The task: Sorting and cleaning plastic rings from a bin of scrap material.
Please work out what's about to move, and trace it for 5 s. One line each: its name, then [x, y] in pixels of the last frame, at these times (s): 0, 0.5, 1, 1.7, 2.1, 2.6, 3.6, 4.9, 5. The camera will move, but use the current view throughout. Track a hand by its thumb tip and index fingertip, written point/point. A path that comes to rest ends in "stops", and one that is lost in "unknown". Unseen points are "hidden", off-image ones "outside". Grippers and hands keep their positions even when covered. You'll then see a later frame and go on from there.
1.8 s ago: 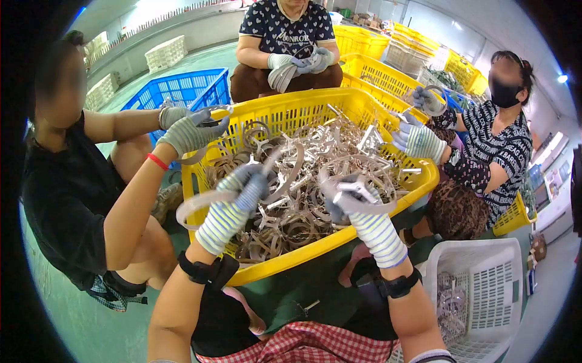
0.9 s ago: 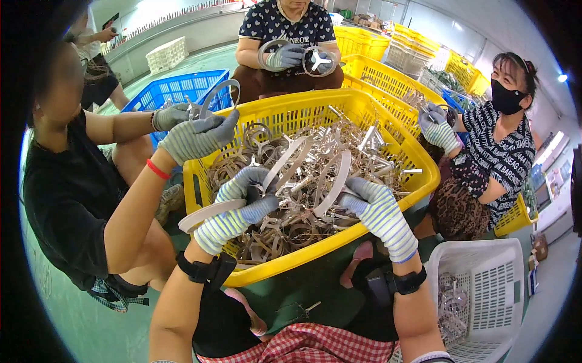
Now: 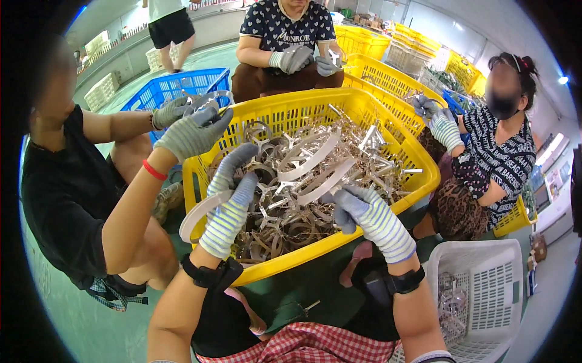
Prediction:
bunch of grey plastic rings: [202, 211] [221, 227] [218, 240] [218, 212] [266, 235] [266, 234] [184, 180] [191, 197] [189, 195]
three-pronged metal holder with rings: [326, 181] [316, 183] [312, 183] [335, 178] [323, 216] [330, 205] [321, 190] [319, 176] [323, 166]
left hand: [255, 175]/[250, 147] [277, 191]/[281, 174] [278, 195]/[282, 166] [276, 192]/[280, 182] [318, 267]/[325, 250] [312, 264]/[316, 244] [230, 156]/[241, 155] [255, 172]/[262, 155] [245, 165]/[252, 153]
right hand: [339, 193]/[330, 201] [341, 188]/[318, 213] [322, 189]/[319, 196] [332, 193]/[315, 196] [302, 241]/[290, 222] [299, 235]/[289, 219] [321, 210]/[321, 188] [335, 197]/[332, 191] [339, 189]/[329, 200]

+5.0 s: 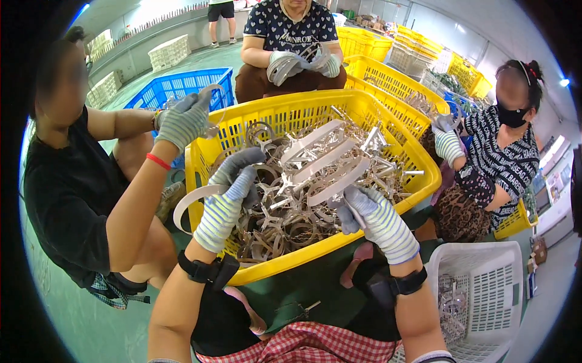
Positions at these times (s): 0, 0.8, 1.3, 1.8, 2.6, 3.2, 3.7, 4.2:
bunch of grey plastic rings: [195, 199] [194, 201] [196, 182] [196, 186] [197, 193] [208, 200] [204, 193] [230, 176]
three-pronged metal holder with rings: [329, 171] [427, 161] [520, 281] [435, 351] hidden hidden hidden hidden
three-pronged metal holder with rings: hidden hidden hidden hidden hidden hidden [436, 134] [388, 142]
left hand: [252, 170]/[259, 157] [237, 174]/[247, 158] [232, 171]/[239, 155] [238, 174]/[244, 158] [250, 175]/[257, 167] [260, 184]/[269, 180] [256, 181]/[266, 179] [273, 206]/[273, 208]
right hand: [345, 193]/[334, 204] [440, 203]/[409, 205] [512, 288]/[511, 287] [452, 352]/[450, 351] [516, 297]/[512, 293] [366, 205]/[377, 199] [444, 150]/[442, 142] [392, 154]/[388, 147]

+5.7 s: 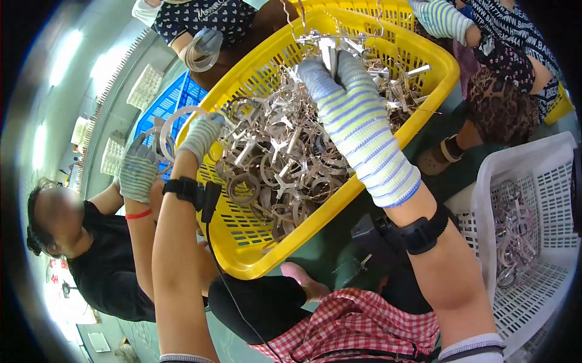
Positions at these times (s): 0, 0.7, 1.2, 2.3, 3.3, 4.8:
bunch of grey plastic rings: [180, 129] [185, 153] [262, 194] [181, 188] [226, 177] [176, 187]
three-pronged metal holder with rings: [327, 44] [329, 40] [327, 36] [314, 50] [265, 145] [265, 144]
left hand: [218, 117]/[218, 122] [227, 159]/[235, 157] [270, 205]/[264, 204] [245, 193]/[249, 187] [256, 189]/[270, 174] [189, 177]/[199, 168]
right hand: [306, 63]/[316, 71] [309, 64]/[318, 72] [313, 60]/[325, 67] [303, 72]/[307, 79] [259, 162]/[260, 157] [264, 153]/[273, 162]

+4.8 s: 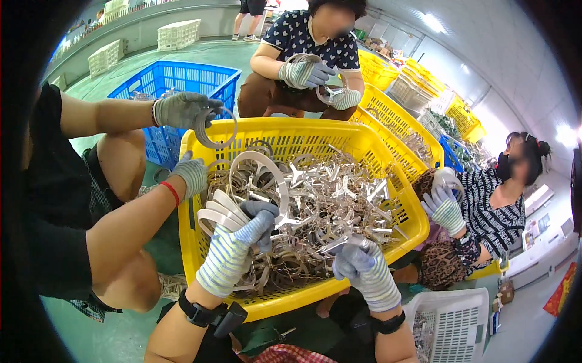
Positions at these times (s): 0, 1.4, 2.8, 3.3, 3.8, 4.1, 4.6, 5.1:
bunch of grey plastic rings: [232, 207] [232, 256] [219, 208] [230, 228] [245, 235] [245, 242] [231, 237] [225, 243]
three-pronged metal holder with rings: [349, 240] [352, 245] [355, 210] [338, 217] [330, 219] [330, 223] [316, 222] [312, 228]
left hand: [266, 215]/[272, 212] [288, 261]/[290, 253] [282, 241]/[283, 221] [282, 246]/[288, 201] [295, 245]/[295, 211] [299, 256]/[306, 221] [299, 265]/[272, 188] [297, 251]/[290, 224]
right hand: [351, 247]/[341, 252] [358, 252]/[345, 257] [356, 230]/[357, 210] [341, 233]/[340, 227] [338, 232]/[335, 243] [336, 240]/[333, 240] [332, 237]/[328, 253] [310, 243]/[309, 245]

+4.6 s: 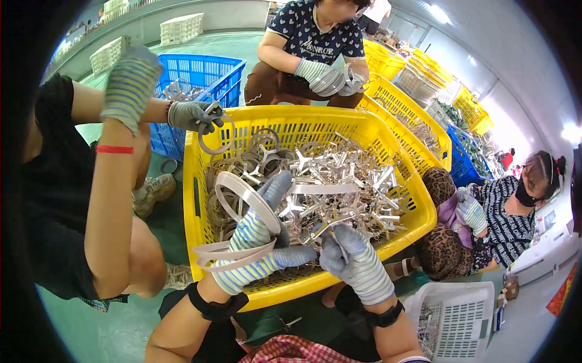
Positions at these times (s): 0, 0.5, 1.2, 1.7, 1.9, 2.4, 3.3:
three-pronged metal holder with rings: [326, 213] [321, 219] [321, 216] [316, 217] [327, 210] [322, 213] [342, 212]
left hand: [307, 257]/[280, 178] [306, 242]/[298, 215] [296, 237]/[289, 201] [293, 234]/[289, 210] [296, 228]/[279, 193] [296, 233]/[287, 194] [301, 234]/[299, 217]
right hand: [341, 228]/[337, 244] [319, 234]/[317, 236] [341, 227]/[312, 242] [318, 239]/[306, 239] [333, 229]/[316, 230] [341, 229]/[310, 241] [339, 229]/[326, 236]

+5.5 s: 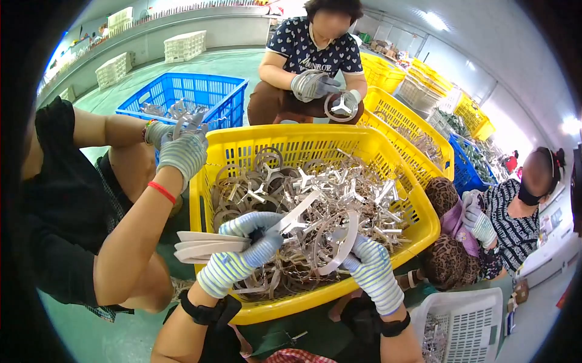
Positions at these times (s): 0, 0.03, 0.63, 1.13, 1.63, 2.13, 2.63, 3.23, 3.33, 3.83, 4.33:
bunch of grey plastic rings: [211, 246] [213, 248] [226, 262] [234, 279] [222, 255] [229, 274] [231, 279] [232, 273] [233, 272] [230, 282] [224, 284]
three-pronged metal holder with rings: [338, 241] [340, 240] [345, 232] [335, 235] [322, 233] [329, 230] [327, 234] [328, 234] [329, 233] [313, 234] [313, 237]
left hand: [280, 238]/[280, 221] [283, 241]/[282, 222] [300, 255]/[310, 227] [296, 250]/[304, 230] [283, 236]/[280, 207] [286, 238]/[267, 196] [292, 247]/[293, 223] [285, 245]/[291, 223] [285, 246]/[294, 222] [295, 249]/[286, 214] [285, 244]/[282, 229]
right hand: [338, 257]/[336, 243] [339, 256]/[337, 241] [347, 246]/[347, 233] [341, 245]/[333, 253] [333, 245]/[327, 252] [342, 241]/[337, 250] [342, 244]/[336, 252] [332, 253]/[333, 242] [332, 253]/[336, 241] [331, 257]/[325, 233] [334, 256]/[323, 233]

